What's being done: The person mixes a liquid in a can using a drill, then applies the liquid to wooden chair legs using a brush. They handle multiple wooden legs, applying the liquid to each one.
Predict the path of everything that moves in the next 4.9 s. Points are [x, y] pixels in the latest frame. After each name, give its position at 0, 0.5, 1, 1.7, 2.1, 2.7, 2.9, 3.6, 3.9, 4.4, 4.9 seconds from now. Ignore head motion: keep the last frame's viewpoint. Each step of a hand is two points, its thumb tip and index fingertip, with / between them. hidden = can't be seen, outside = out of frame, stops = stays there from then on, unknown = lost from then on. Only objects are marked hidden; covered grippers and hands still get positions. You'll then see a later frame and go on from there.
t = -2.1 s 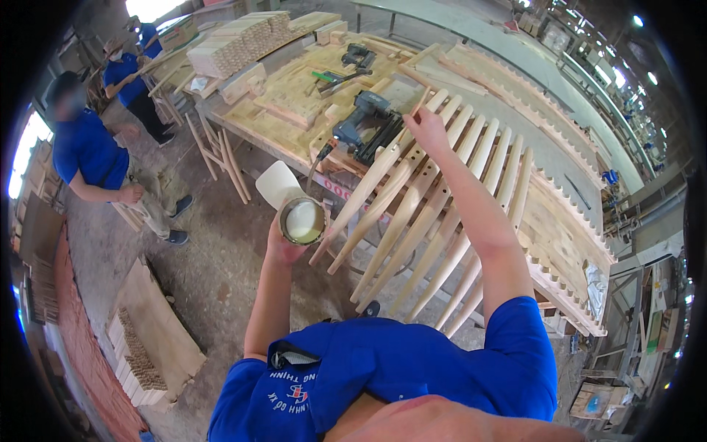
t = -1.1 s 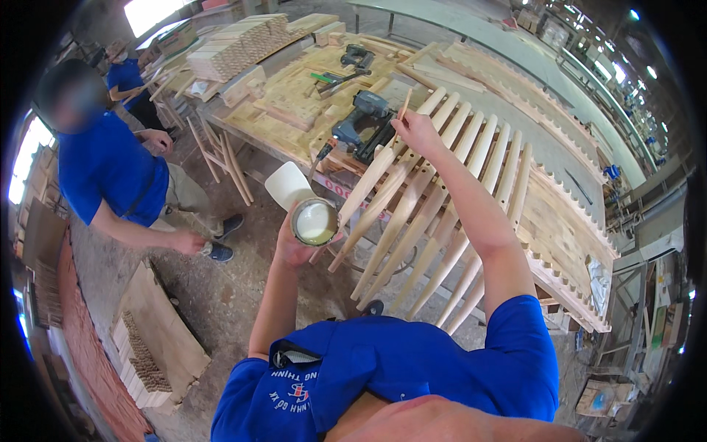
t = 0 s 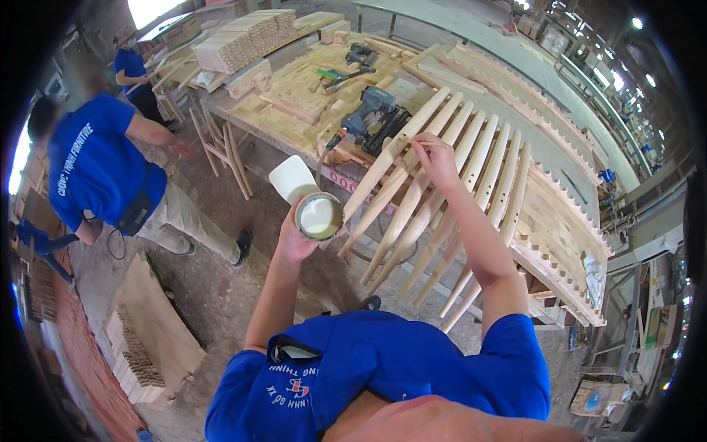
glue can with white flap: [319, 217] [332, 200] [368, 168] [387, 154] [381, 156] [364, 171] [364, 173] [363, 177] [364, 184] [378, 199] [379, 200]
thin wooden glue brush: [422, 144] [438, 146] [402, 151] [434, 157] [451, 134] [449, 129] [450, 127] [444, 128] [438, 127] [442, 128] [450, 134]
left hand: [303, 199]/[326, 196] [310, 181]/[337, 178] [337, 148]/[359, 145] [358, 139]/[383, 136] [353, 143]/[372, 139] [339, 158]/[361, 151] [339, 161]/[363, 153] [336, 164]/[364, 157] [339, 169]/[366, 165] [356, 180]/[376, 177] [354, 182]/[376, 177]
right hand: [414, 144]/[414, 143] [431, 144]/[431, 145] [401, 146]/[406, 152] [439, 151]/[437, 156] [457, 128]/[460, 132] [443, 129]/[446, 132] [445, 125]/[449, 128] [447, 118]/[451, 118] [439, 120]/[443, 119] [437, 119]/[441, 124] [449, 134]/[449, 133]

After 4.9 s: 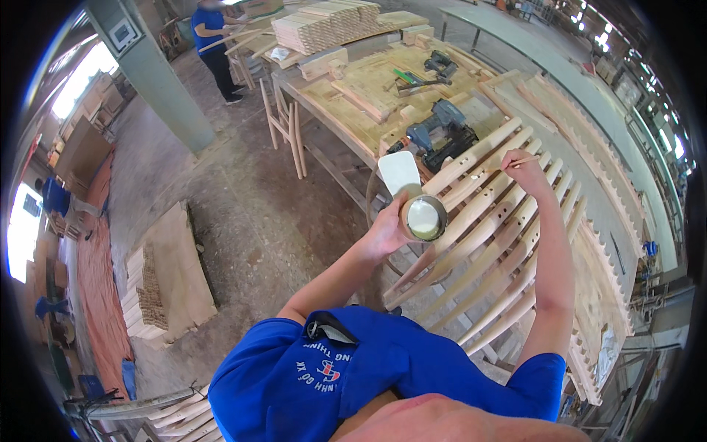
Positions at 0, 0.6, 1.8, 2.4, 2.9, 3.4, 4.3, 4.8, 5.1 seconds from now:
glue can with white flap: [423, 218] hidden [415, 218] [413, 216] [408, 211] [432, 185] [424, 247] [418, 256] [425, 237]
thin wooden glue brush: [508, 167] [484, 207] [498, 187] [488, 157] [504, 168] [520, 183] [474, 250] [476, 252] [477, 231]
right hand: [507, 167]/[507, 166] [485, 211]/[482, 202] [501, 193]/[499, 188] [485, 151]/[488, 156] [500, 171]/[500, 168] [521, 177]/[517, 179] [466, 253]/[465, 250] [467, 253]/[469, 253] [463, 232]/[465, 235]

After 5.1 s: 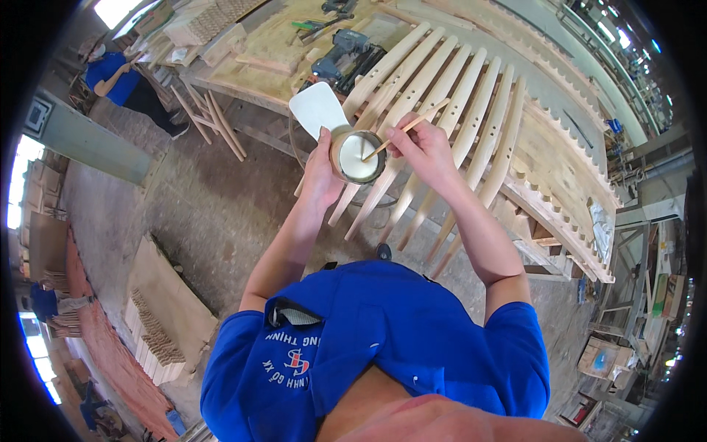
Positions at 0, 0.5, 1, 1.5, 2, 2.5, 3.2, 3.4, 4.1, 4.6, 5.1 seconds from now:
glue can with white flap: [359, 156] [368, 130] [390, 105] [390, 100] [384, 99] [375, 111] [380, 101] [384, 99] [356, 139] [356, 142] [360, 157]
thin wooden glue brush: [404, 129] [426, 113] [436, 102] [441, 88] [441, 89] [423, 92] [429, 101] [442, 92] [451, 74] [451, 68] [423, 59]
left hand: [323, 130]/[350, 130] [332, 110]/[357, 106] [356, 87]/[377, 84] [357, 85]/[377, 81] [347, 82]/[371, 79] [335, 95]/[359, 89] [340, 87]/[364, 80] [347, 86]/[367, 80] [325, 126]/[351, 114] [324, 129]/[354, 117] [329, 141]/[355, 132]
right hand: [389, 134]/[394, 138] [435, 105]/[431, 107] [446, 95]/[443, 101] [448, 81]/[447, 85] [437, 86]/[437, 88] [424, 81]/[420, 92] [437, 96]/[434, 100] [452, 87]/[449, 91] [442, 70]/[443, 78] [446, 63]/[447, 70] [416, 67]/[420, 71]

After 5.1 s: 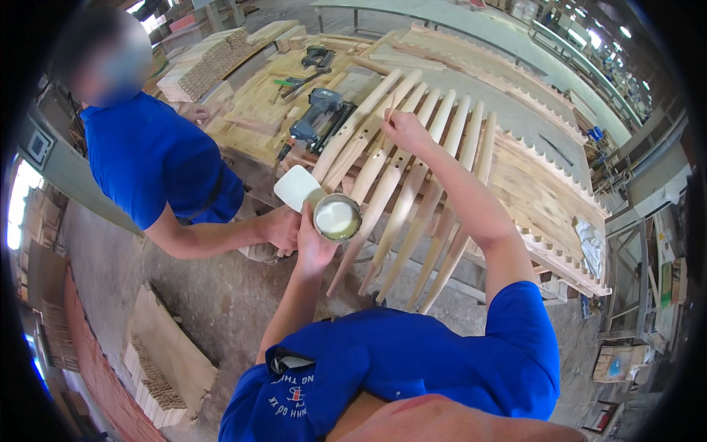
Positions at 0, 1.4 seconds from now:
glue can with white flap: [337, 217] [322, 218]
thin wooden glue brush: [390, 114] [395, 140]
left hand: [307, 203]/[331, 193] [290, 207]/[316, 196]
right hand: [383, 123]/[388, 125] [398, 144]/[396, 141]

